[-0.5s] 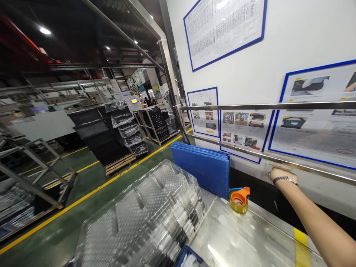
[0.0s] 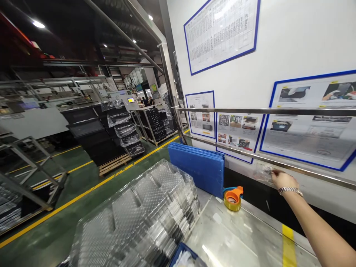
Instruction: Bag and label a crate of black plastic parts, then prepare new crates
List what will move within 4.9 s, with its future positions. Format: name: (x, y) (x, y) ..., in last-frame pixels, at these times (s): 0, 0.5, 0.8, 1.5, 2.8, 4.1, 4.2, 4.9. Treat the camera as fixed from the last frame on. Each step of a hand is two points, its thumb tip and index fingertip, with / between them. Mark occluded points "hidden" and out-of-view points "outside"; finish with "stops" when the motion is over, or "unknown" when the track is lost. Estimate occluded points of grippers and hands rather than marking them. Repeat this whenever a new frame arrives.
bunch of small white paper slips: (268, 172) (220, 218) outside hidden hidden hidden hidden hidden
right hand: (271, 173)/(271, 173) (225, 225)/(226, 226) outside unknown

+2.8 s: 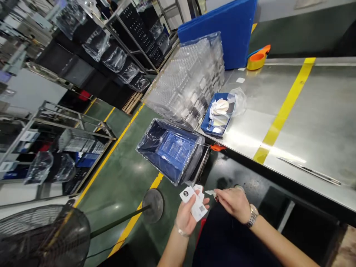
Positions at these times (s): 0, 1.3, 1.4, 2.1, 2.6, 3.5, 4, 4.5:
bunch of white label cards: (194, 203) (189, 178) (185, 174) (183, 175) (182, 175) (176, 173) (182, 175) (183, 175)
small white paper slip: (210, 193) (195, 173) (201, 165) hidden hidden hidden hidden hidden
white label card: hidden hidden hidden hidden hidden (183, 172) (196, 157) hidden
clear plastic crate liner bag: (170, 151) (180, 153) (180, 150) (179, 148) (179, 147) (179, 149) stops
left hand: (195, 195)/(198, 191) (194, 176)/(193, 175) (186, 172)/(186, 171) (180, 172)/(182, 169) stops
right hand: (220, 196)/(213, 192) (196, 170)/(195, 172) (201, 166)/(200, 167) (193, 165)/(193, 165) (193, 166)/(193, 168) (185, 170)/(187, 173) (200, 155)/(197, 155) (198, 155)/(199, 156)

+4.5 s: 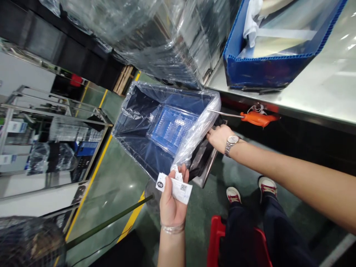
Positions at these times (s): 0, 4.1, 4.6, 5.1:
bunch of white label cards: (175, 188) hidden hidden outside

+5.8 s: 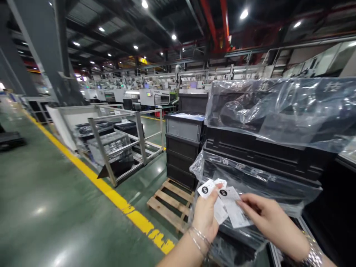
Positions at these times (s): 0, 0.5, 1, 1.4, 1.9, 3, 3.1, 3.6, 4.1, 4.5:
bunch of white label cards: (212, 197) (199, 195) (190, 197) (186, 196) (176, 186) (182, 181) (191, 176) (253, 99) (248, 111) (218, 164)
white label card: (235, 207) (207, 207) (200, 203) (194, 201) (188, 198) (203, 192) (217, 186) (281, 133) (298, 117) (281, 132)
clear plastic crate liner bag: (281, 111) (281, 111) (281, 111) (281, 111) (281, 111) (281, 111) (281, 111) (280, 105) (288, 89) (273, 102)
left hand: (219, 188)/(219, 184) (197, 181)/(202, 181) (188, 182)/(193, 180) (184, 182)/(189, 180) (176, 178)/(181, 177) (183, 172)/(188, 170) (190, 167)/(195, 165) (246, 81)/(261, 77) (246, 92)/(260, 88) (217, 152)/(222, 151)
right hand: (236, 204)/(236, 209) (203, 193)/(207, 202) (195, 183)/(198, 192) (193, 181)/(196, 188) (183, 191)/(186, 197) (200, 187)/(205, 195) (216, 182)/(220, 188) (303, 131)/(301, 137) (323, 112)/(320, 117) (292, 123)/(292, 123)

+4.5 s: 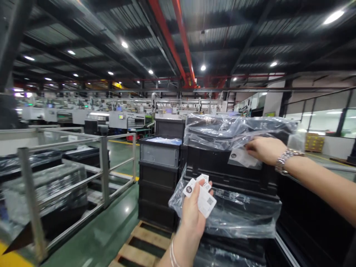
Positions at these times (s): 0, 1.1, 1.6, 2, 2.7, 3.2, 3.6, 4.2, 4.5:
bunch of white label cards: (200, 197) (188, 266) (193, 230) (192, 194) (187, 204) (184, 233) (180, 248) (182, 263) (181, 261)
small white paper slip: hidden (197, 248) (225, 222) (217, 207) hidden hidden hidden hidden hidden
clear plastic crate liner bag: (231, 213) (231, 213) (231, 213) (229, 196) (228, 201) (224, 208) stops
left hand: (198, 184)/(203, 182) (187, 246)/(192, 244) (191, 216)/(195, 215) (187, 183)/(192, 179) (182, 192)/(186, 188) (178, 217)/(183, 214) (177, 229)/(182, 225) (181, 240)/(186, 240) (180, 241)/(186, 237)
right hand: (247, 151)/(248, 151) (197, 244)/(199, 261) (225, 224)/(221, 223) (220, 213)/(217, 210) unknown

